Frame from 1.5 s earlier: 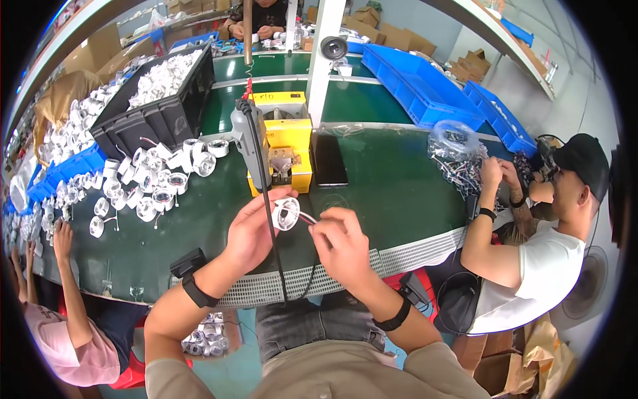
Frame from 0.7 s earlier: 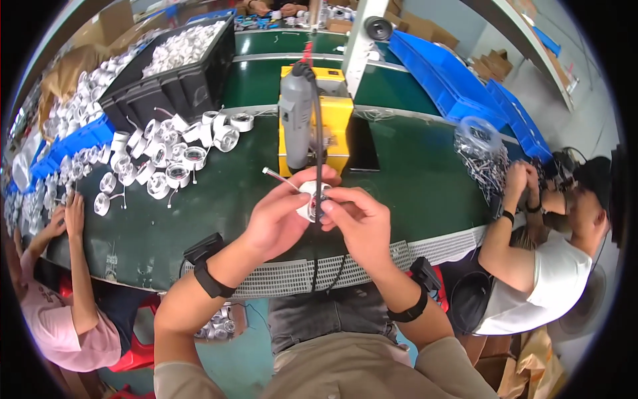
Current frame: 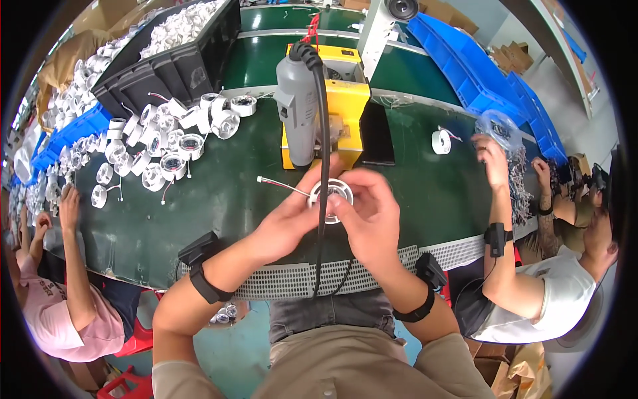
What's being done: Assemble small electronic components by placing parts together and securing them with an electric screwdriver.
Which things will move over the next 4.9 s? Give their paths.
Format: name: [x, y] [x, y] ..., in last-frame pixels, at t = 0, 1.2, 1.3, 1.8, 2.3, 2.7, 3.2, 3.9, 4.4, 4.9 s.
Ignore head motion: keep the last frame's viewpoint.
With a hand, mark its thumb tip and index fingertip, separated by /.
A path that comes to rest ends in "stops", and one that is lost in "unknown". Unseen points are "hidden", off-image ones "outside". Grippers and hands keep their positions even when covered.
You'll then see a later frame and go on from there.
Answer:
white round housing with wired circuit board: [331, 200] [312, 203] [312, 204] [312, 199] [313, 197] [312, 198] [313, 197] [198, 137] hidden hidden
gray electric screwdriver: [298, 108] [398, 73] [397, 73] [389, 111] [369, 132] [364, 133] [357, 132] [278, 116] stops
white round housing with wired circuit board: [441, 142] [441, 142] [441, 142] [441, 142] [441, 142] [441, 142] [441, 142] [441, 142] [386, 172] [323, 210]
left hand: [330, 204]/[332, 158] [309, 197]/[311, 185] [309, 197]/[312, 186] [308, 191]/[315, 184] [307, 189]/[316, 185] [306, 188]/[316, 183] [306, 188]/[314, 182] [192, 151]/[168, 128] [298, 198]/[313, 177] [279, 194]/[290, 194]
right hand: [334, 199]/[342, 177] [395, 73]/[373, 55] [395, 73]/[374, 57] [409, 119]/[363, 89] [405, 142]/[359, 99] [402, 149]/[357, 100] [399, 149]/[347, 111] [416, 128]/[431, 119] [347, 186]/[368, 175] [329, 184]/[328, 189]

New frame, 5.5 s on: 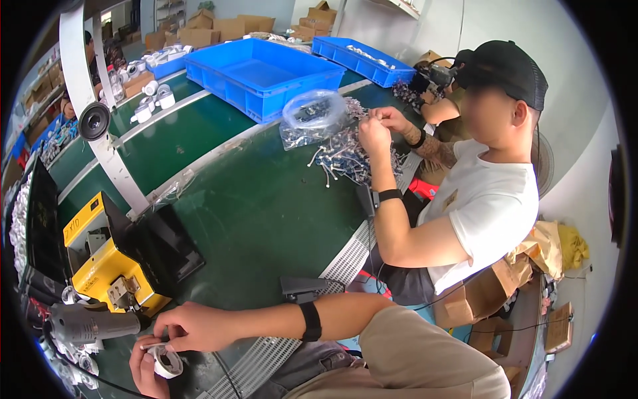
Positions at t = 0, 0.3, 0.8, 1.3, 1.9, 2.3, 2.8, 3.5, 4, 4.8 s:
gray electric screwdriver: [94, 324] [94, 324] [94, 324] [94, 324] [94, 324] [94, 324] [94, 324] [94, 324] [94, 324] [67, 287]
white round housing with wired circuit board: [166, 361] [154, 362] [160, 353] [161, 352] [161, 349] [162, 347] [166, 351] [155, 353] [161, 352] [168, 340]
left hand: [142, 352]/[152, 342] [128, 348]/[144, 343] [140, 340]/[167, 330] [148, 348]/[158, 324] [150, 347]/[155, 322] [158, 350]/[155, 323] [165, 348]/[167, 329] [158, 363]/[144, 320] [164, 361]/[140, 319] [170, 334]/[167, 316]
right hand: [173, 350]/[168, 340] [161, 350]/[168, 349] [183, 353]/[188, 350] [175, 346]/[194, 354] [178, 346]/[190, 347] [179, 346]/[184, 339] [181, 350]/[182, 345] [178, 349]/[168, 342] [174, 348]/[161, 329] [90, 262]/[88, 213]

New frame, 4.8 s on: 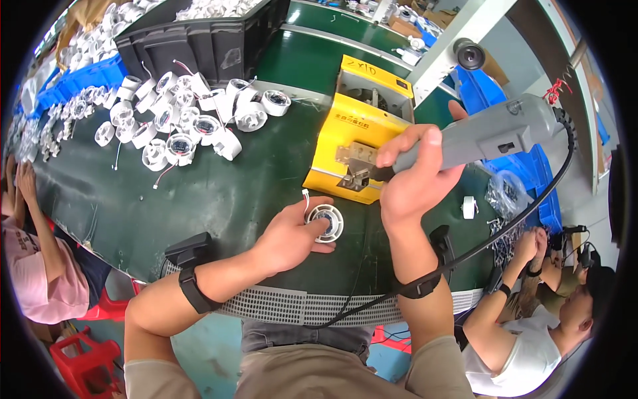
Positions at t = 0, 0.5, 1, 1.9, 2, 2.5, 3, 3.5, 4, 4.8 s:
gray electric screwdriver: [471, 137] [453, 124] [438, 167] [422, 166] [415, 165] [411, 164] [311, 131] stops
white round housing with wired circuit board: [324, 223] [325, 224] [320, 215] [330, 215] [326, 215] [314, 215] [195, 129] hidden hidden hidden
white round housing with wired circuit board: [469, 207] [469, 207] [469, 207] [469, 207] [469, 207] [469, 207] [466, 203] [337, 242] [325, 242] [326, 235]
left hand: [327, 221]/[331, 205] [325, 220]/[330, 206] [320, 210]/[326, 201] [326, 210]/[334, 201] [324, 209]/[331, 201] [316, 207]/[323, 197] [205, 136]/[194, 115] [326, 226]/[342, 221] [323, 272]/[339, 221] [318, 202]/[340, 212]
right hand: [433, 129]/[448, 102] [415, 121]/[424, 100] [392, 173]/[401, 135] [392, 165]/[390, 134] [389, 165]/[387, 133] [346, 191]/[359, 150] [453, 208]/[472, 199] [330, 256]/[346, 238] [351, 244]/[351, 232] [343, 247]/[346, 249]

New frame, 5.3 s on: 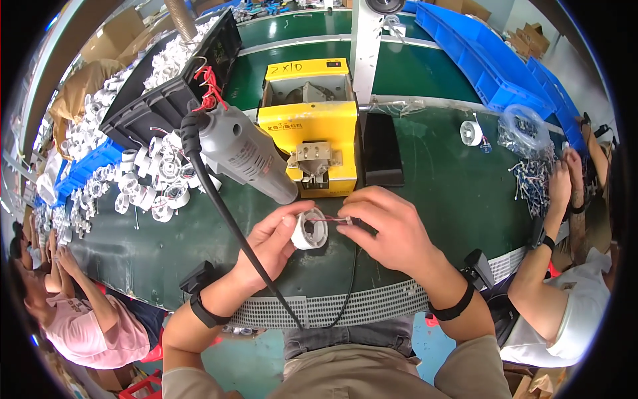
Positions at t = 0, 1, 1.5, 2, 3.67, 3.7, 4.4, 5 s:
gray electric screwdriver: [246, 153] [246, 153] [276, 148] [382, 80] [314, 151] [315, 151] [253, 153] [253, 153]
white round housing with wired circuit board: [310, 228] [316, 237] [305, 237] [307, 225] [298, 215] [298, 215] [252, 204] [216, 195]
white round housing with wired circuit board: [471, 133] [471, 133] [471, 133] [471, 133] [471, 133] [471, 133] [440, 134] [341, 242]
left hand: [291, 216]/[313, 204] [312, 241]/[317, 197] [313, 233]/[319, 213] [310, 222]/[319, 202] [300, 207]/[311, 195] [300, 207]/[312, 195] [231, 201]/[230, 195] [340, 251]/[350, 223]
right hand: [347, 228]/[350, 213] [330, 237]/[332, 218] [280, 207]/[298, 137] [348, 90]/[368, 53] [293, 185]/[299, 142] [292, 188]/[297, 145] [430, 147]/[449, 131] [340, 267]/[341, 219]

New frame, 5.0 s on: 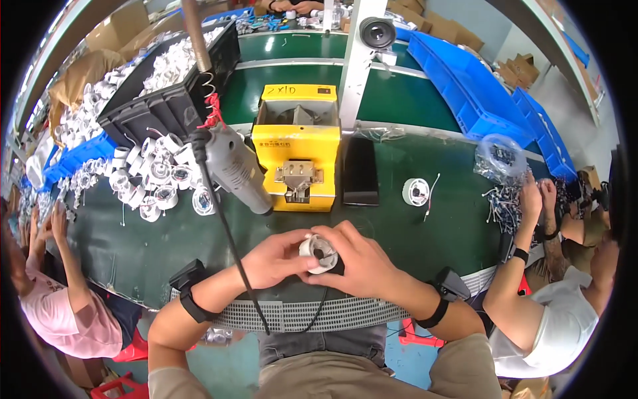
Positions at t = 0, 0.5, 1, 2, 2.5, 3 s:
white round housing with wired circuit board: [318, 253] [299, 251] [304, 250] [298, 241] [306, 253] [312, 247]
left hand: [317, 261]/[327, 237] [312, 277]/[311, 227] [295, 235]/[319, 226] [290, 230]/[306, 218] [299, 255]/[320, 220] [321, 258]/[316, 211]
right hand: [316, 277]/[319, 233] [330, 261]/[323, 260] [347, 238]/[347, 243] [336, 249]/[335, 237] [321, 254]/[319, 244] [319, 248]/[318, 228]

